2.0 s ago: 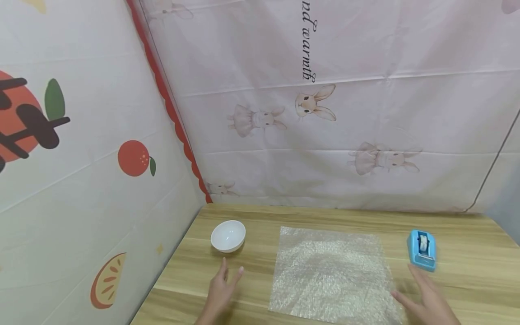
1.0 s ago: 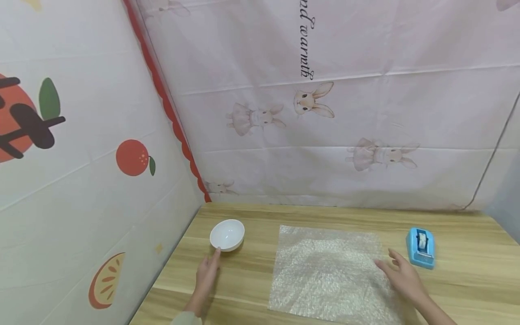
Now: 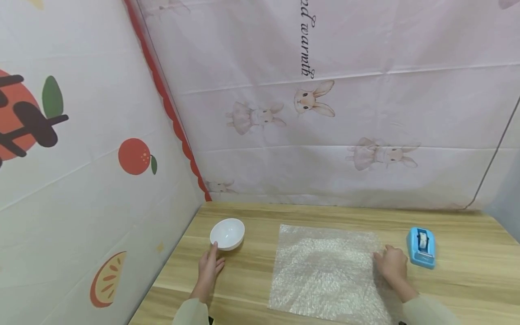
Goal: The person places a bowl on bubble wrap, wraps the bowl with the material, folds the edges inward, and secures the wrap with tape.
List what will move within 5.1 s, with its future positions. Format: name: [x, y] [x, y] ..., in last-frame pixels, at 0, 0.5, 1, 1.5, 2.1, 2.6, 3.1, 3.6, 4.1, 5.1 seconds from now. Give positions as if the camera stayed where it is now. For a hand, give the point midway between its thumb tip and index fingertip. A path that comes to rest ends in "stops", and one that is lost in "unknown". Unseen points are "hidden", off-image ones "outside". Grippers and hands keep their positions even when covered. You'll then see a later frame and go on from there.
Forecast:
white bowl: [227, 235] [227, 235] [227, 235] [227, 235] [227, 235] [229, 236] [243, 235] [264, 237] [286, 240] [329, 250]
left hand: [209, 245] [212, 245] [217, 246] [217, 246] [217, 245] [218, 247] [229, 247] [249, 249] [270, 251] [312, 256]

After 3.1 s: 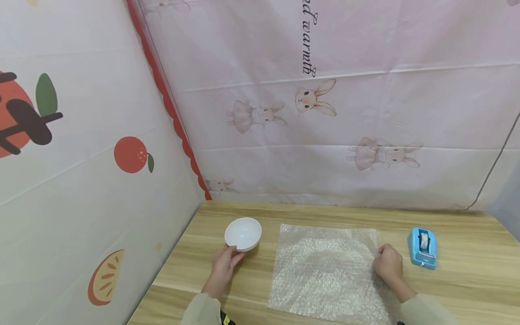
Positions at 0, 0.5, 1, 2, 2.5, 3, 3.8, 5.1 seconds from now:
white bowl: [243, 235] [264, 237] [287, 240] [329, 250] [329, 251] stops
left hand: [230, 246] [249, 248] [270, 251] [312, 257] [313, 258] stops
right hand: [377, 256] [376, 255] [377, 255] [377, 254] [377, 254] [377, 254] [368, 242] [344, 242]

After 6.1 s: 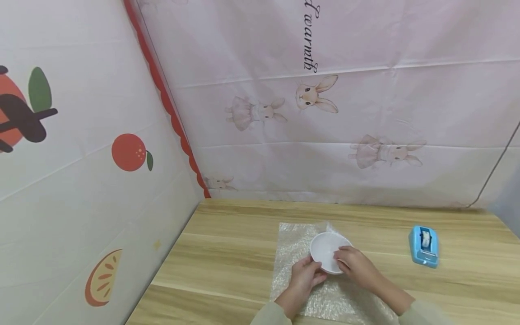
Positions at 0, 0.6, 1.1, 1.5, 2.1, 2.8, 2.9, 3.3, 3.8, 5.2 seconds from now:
left hand: [315, 260] [307, 255] [277, 237] [273, 239] [272, 237] [279, 232] [280, 231] [282, 227] [284, 227] [307, 229]
right hand: [331, 258] [327, 261] [323, 266] [321, 266] unknown

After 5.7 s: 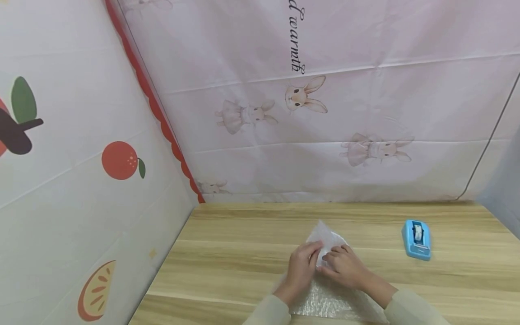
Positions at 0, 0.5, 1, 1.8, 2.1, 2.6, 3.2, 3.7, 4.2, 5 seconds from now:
clear bubble wrap sheet: [323, 277] [323, 278] [324, 278] [336, 278] [336, 278] [336, 278] [336, 277] [335, 274] [330, 270] [328, 265]
left hand: [317, 246] [321, 254] [322, 256] [323, 271] [322, 271] [323, 271] [324, 270] [323, 270] [323, 271] [319, 269]
right hand: [317, 264] [315, 262] [319, 268] [363, 267] [368, 271] [368, 297] [367, 288] [355, 268] [341, 253] [329, 245]

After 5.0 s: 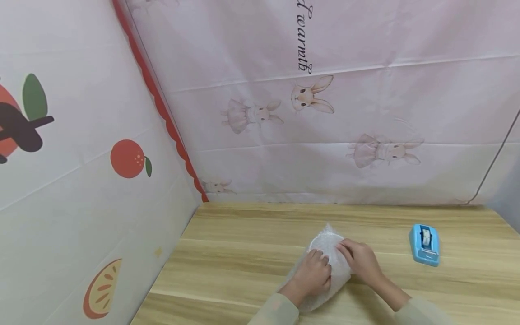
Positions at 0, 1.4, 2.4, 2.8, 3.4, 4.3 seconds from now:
clear bubble wrap sheet: [332, 268] [330, 267] [329, 266] [322, 265] stops
left hand: [323, 272] [319, 274] [324, 269] [312, 259] [288, 263] [288, 273]
right hand: [334, 248] [331, 251] [328, 272] [328, 266] [325, 267] [319, 270]

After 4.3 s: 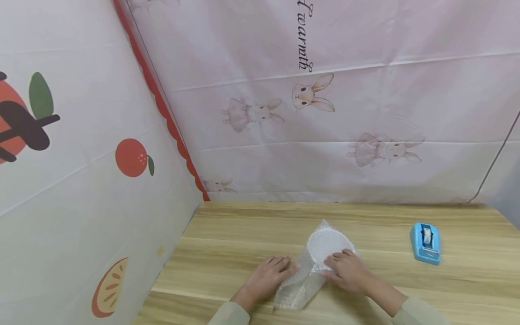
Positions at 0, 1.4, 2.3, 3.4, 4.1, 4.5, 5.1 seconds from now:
clear bubble wrap sheet: [319, 263] [325, 256] [329, 252] stops
left hand: [288, 271] [308, 253] [311, 243] [311, 239] [324, 256] [325, 257] [329, 260]
right hand: [319, 268] [320, 269] [321, 265] [326, 269] [330, 273] [328, 274] [335, 259]

